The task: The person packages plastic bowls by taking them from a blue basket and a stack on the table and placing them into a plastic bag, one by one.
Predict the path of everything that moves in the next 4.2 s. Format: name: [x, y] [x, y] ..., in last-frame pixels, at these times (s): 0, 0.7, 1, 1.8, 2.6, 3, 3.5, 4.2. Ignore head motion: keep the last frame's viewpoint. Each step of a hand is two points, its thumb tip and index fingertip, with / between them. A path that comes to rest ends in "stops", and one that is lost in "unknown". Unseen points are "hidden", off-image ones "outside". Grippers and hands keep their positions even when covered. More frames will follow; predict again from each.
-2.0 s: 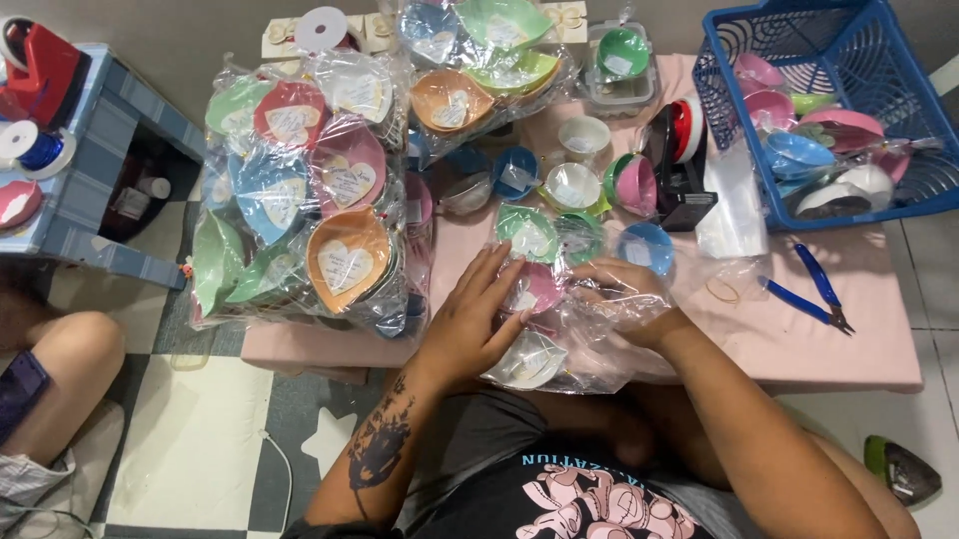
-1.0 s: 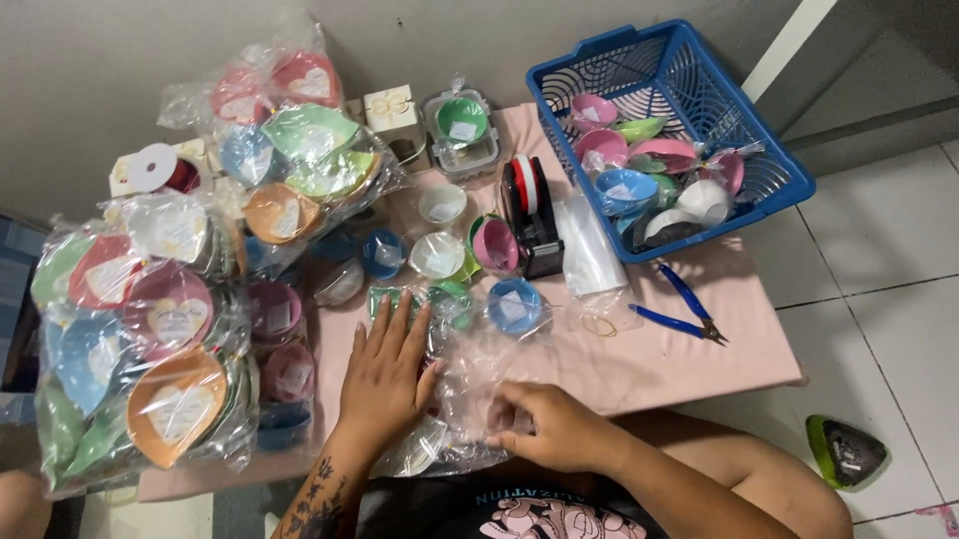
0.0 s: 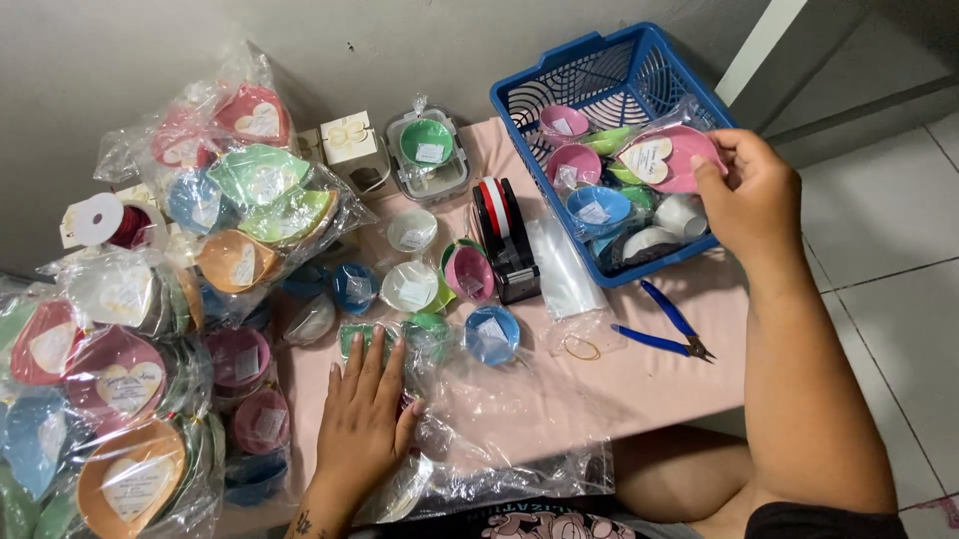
clear plastic bag: [487, 434] [462, 446] [465, 465] [464, 445] [457, 456] [459, 460] [458, 466] [473, 452]
pink leaf-shaped bowl: [670, 159] [611, 408] [561, 423] [487, 409] [442, 457] [426, 465] [428, 474] [448, 459]
left hand: [419, 402]/[399, 342] [383, 409]/[373, 343] [375, 491]/[353, 447] [398, 510]/[378, 494] [386, 520]/[387, 515] [408, 522]/[368, 494] [384, 523]/[376, 495] [372, 428]/[365, 436]
right hand: [699, 162]/[701, 144] [648, 407]/[641, 375] [586, 420]/[576, 385] [508, 406]/[500, 372] [470, 464]/[461, 423] [464, 463]/[460, 425] [479, 442]/[473, 422] [492, 455]/[479, 420]

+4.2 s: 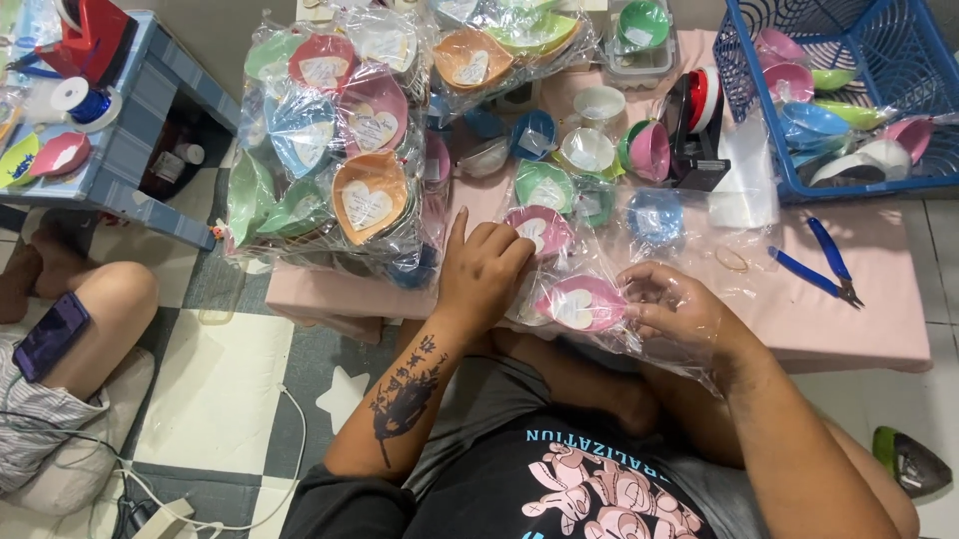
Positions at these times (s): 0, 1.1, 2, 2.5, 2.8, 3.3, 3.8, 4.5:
clear plastic bag: [617, 299] [587, 294] [586, 293] [582, 290] [583, 293] [586, 290] [596, 287] [609, 288]
pink leaf-shaped bowl: [584, 304] [573, 290] [550, 301] [544, 300] [549, 305] [554, 301] [551, 300] [546, 299]
left hand: [531, 252]/[524, 255] [551, 316]/[548, 315] [541, 326]/[533, 275] [559, 328]/[544, 266] [563, 327]/[556, 270] [569, 306]/[564, 248] [562, 276]/[552, 225] [527, 273]/[520, 216]
right hand: [632, 308]/[623, 280] [634, 307]/[616, 287] [582, 296]/[566, 277] [585, 303]/[587, 270] [574, 305]/[568, 286] [580, 296]/[578, 280] [656, 274]/[632, 268] [612, 311]/[603, 282]

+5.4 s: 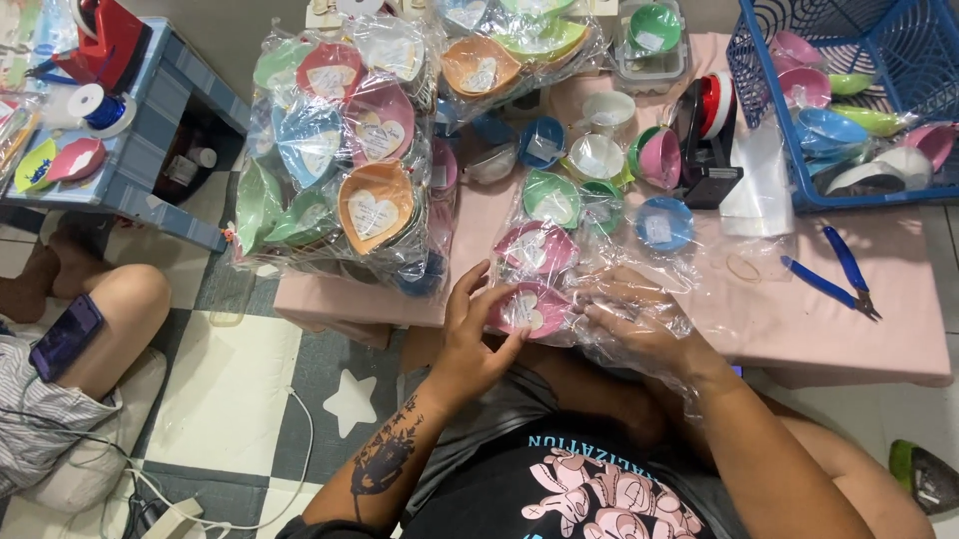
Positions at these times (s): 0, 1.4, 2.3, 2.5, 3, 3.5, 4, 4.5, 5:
clear plastic bag: [599, 296] [594, 284] [606, 301] [607, 309] [611, 300] [626, 279] [620, 286] [618, 311] [622, 302]
left hand: [529, 330]/[514, 285] [530, 388]/[477, 293] [534, 267]/[547, 234] [486, 246]/[523, 233] [493, 250]/[528, 236] [501, 247]/[528, 238] [503, 255]/[528, 244] [506, 253]/[532, 245] [502, 241]/[522, 237]
right hand: [635, 313]/[601, 313] [654, 285]/[615, 274] [642, 303]/[620, 281] [679, 304]/[659, 276] [670, 309]/[665, 277] [680, 293]/[669, 281] [659, 316]/[652, 304] [908, 265]/[880, 258] [948, 156]/[920, 112]

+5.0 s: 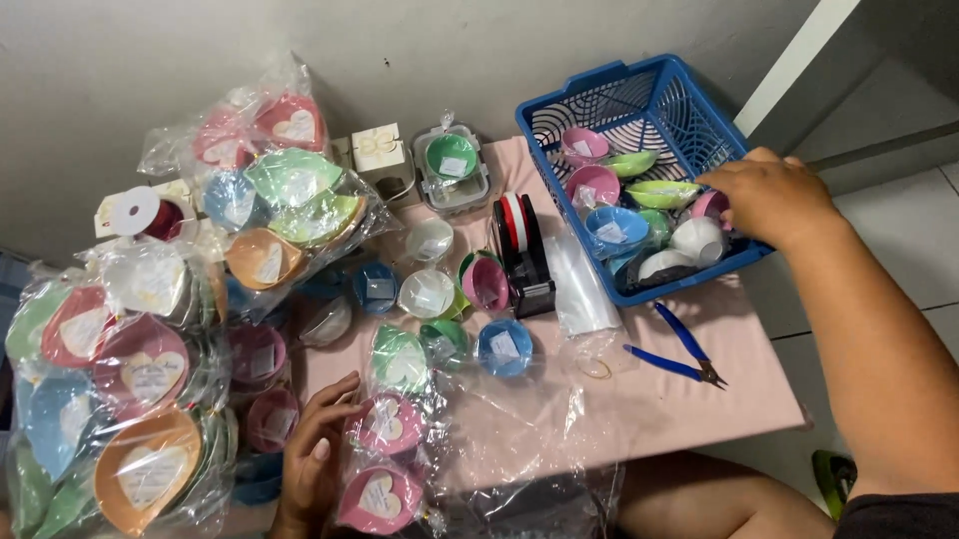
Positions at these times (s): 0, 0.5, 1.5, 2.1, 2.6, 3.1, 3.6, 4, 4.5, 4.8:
clear plastic bag: [487, 442] [486, 427] [488, 425] [487, 427] [486, 430] [491, 430] [474, 473] stops
round pink bowl: [710, 207] [727, 156] [608, 144] [638, 136] stops
lime green leaf-shaped bowl: [631, 163] [631, 163] [631, 163] [624, 163] [685, 164] [672, 192] [672, 202] outside outside outside
lime green leaf-shaped bowl: [662, 193] [662, 193] [662, 193] [662, 193] [662, 193] [665, 206] [654, 215] outside [393, 522] outside
left hand: [325, 440]/[360, 412] [329, 435]/[360, 415] [330, 437]/[356, 416] [333, 437]/[357, 417] [333, 436]/[357, 415] [335, 434]/[357, 415] [319, 449]/[351, 418] [367, 513]/[419, 409] outside/[373, 502] outside
right hand: [733, 216]/[699, 180] [747, 147]/[748, 131] [664, 137]/[632, 142] [635, 176]/[637, 136] [687, 158]/[684, 140] [678, 177]/[660, 169] [686, 175]/[667, 159] [435, 481]/[408, 494] outside/[441, 502] outside

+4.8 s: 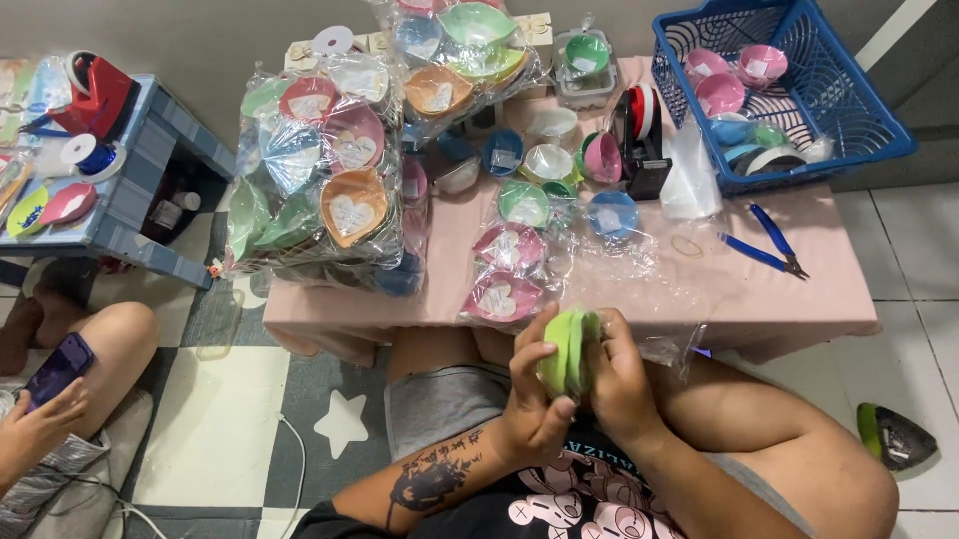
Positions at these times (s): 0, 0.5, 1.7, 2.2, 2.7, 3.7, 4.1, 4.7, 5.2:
clear plastic bag: [584, 277] [584, 277] [585, 288] [579, 297] [587, 298] [581, 293] [578, 290] [596, 286] [605, 280]
lime green leaf-shaped bowl: [578, 352] [606, 360] [688, 293] [588, 250] [607, 260] [593, 253] stops
lime green leaf-shaped bowl: [557, 353] [600, 341] [681, 303] [584, 258] [603, 267] [590, 261] stops
left hand: [569, 399]/[558, 348] [598, 389]/[574, 319] [549, 257]/[545, 215] [540, 261]/[535, 215] [549, 281]/[550, 238] [505, 261]/[520, 226] [507, 265]/[522, 229] [501, 257]/[518, 226] [500, 237]/[512, 222]
right hand: [589, 332]/[576, 330] [606, 366]/[626, 326] [687, 334]/[691, 296] [592, 320]/[587, 256] [611, 304]/[609, 267] [604, 291]/[610, 237] [608, 289]/[594, 267] [683, 253]/[670, 237] [785, 163]/[776, 147]

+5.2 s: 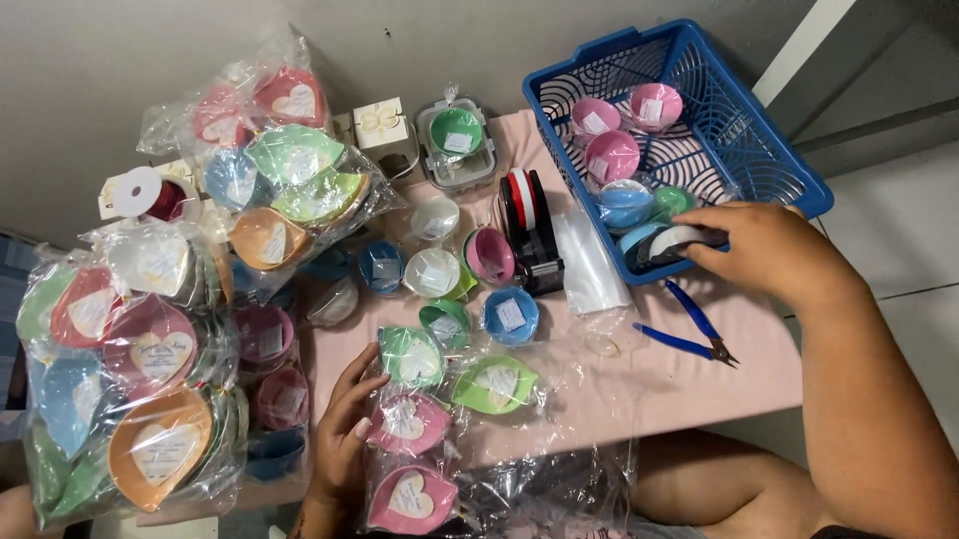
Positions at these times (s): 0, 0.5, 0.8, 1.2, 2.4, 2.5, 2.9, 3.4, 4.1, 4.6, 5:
clear plastic bag: [502, 442] [501, 437] [499, 438] [501, 439] [500, 450] [498, 449] [493, 458] [489, 482] [487, 449] [494, 447] [493, 459]
white leaf-shaped bowl: [683, 241] [731, 158] [745, 148] [720, 199] [758, 189] [747, 225] [642, 414] [541, 429] [537, 366] [509, 384] [491, 393]
blue leaf-shaped bowl: [643, 240] [643, 240] [643, 240] [643, 240] [701, 193] [691, 228] [608, 424] [509, 450] [499, 385] [470, 402] [459, 410]
left hand: [368, 419]/[390, 379] [369, 412]/[389, 380] [369, 413]/[389, 381] [369, 413]/[388, 381] [372, 423]/[390, 385] [371, 426]/[389, 385] [374, 434]/[388, 391] [458, 508]/[458, 457] [462, 507]/[455, 450] [466, 501]/[463, 445] [466, 510]/[465, 450]
right hand: [689, 249]/[679, 222] [743, 150]/[751, 118] [756, 157]/[763, 107] [757, 205]/[713, 186] [744, 183]/[765, 133] [733, 219]/[753, 167] [656, 412]/[643, 367] [545, 434]/[546, 383] [553, 367]/[578, 331] [524, 394]/[525, 350] [496, 435]/[507, 399]

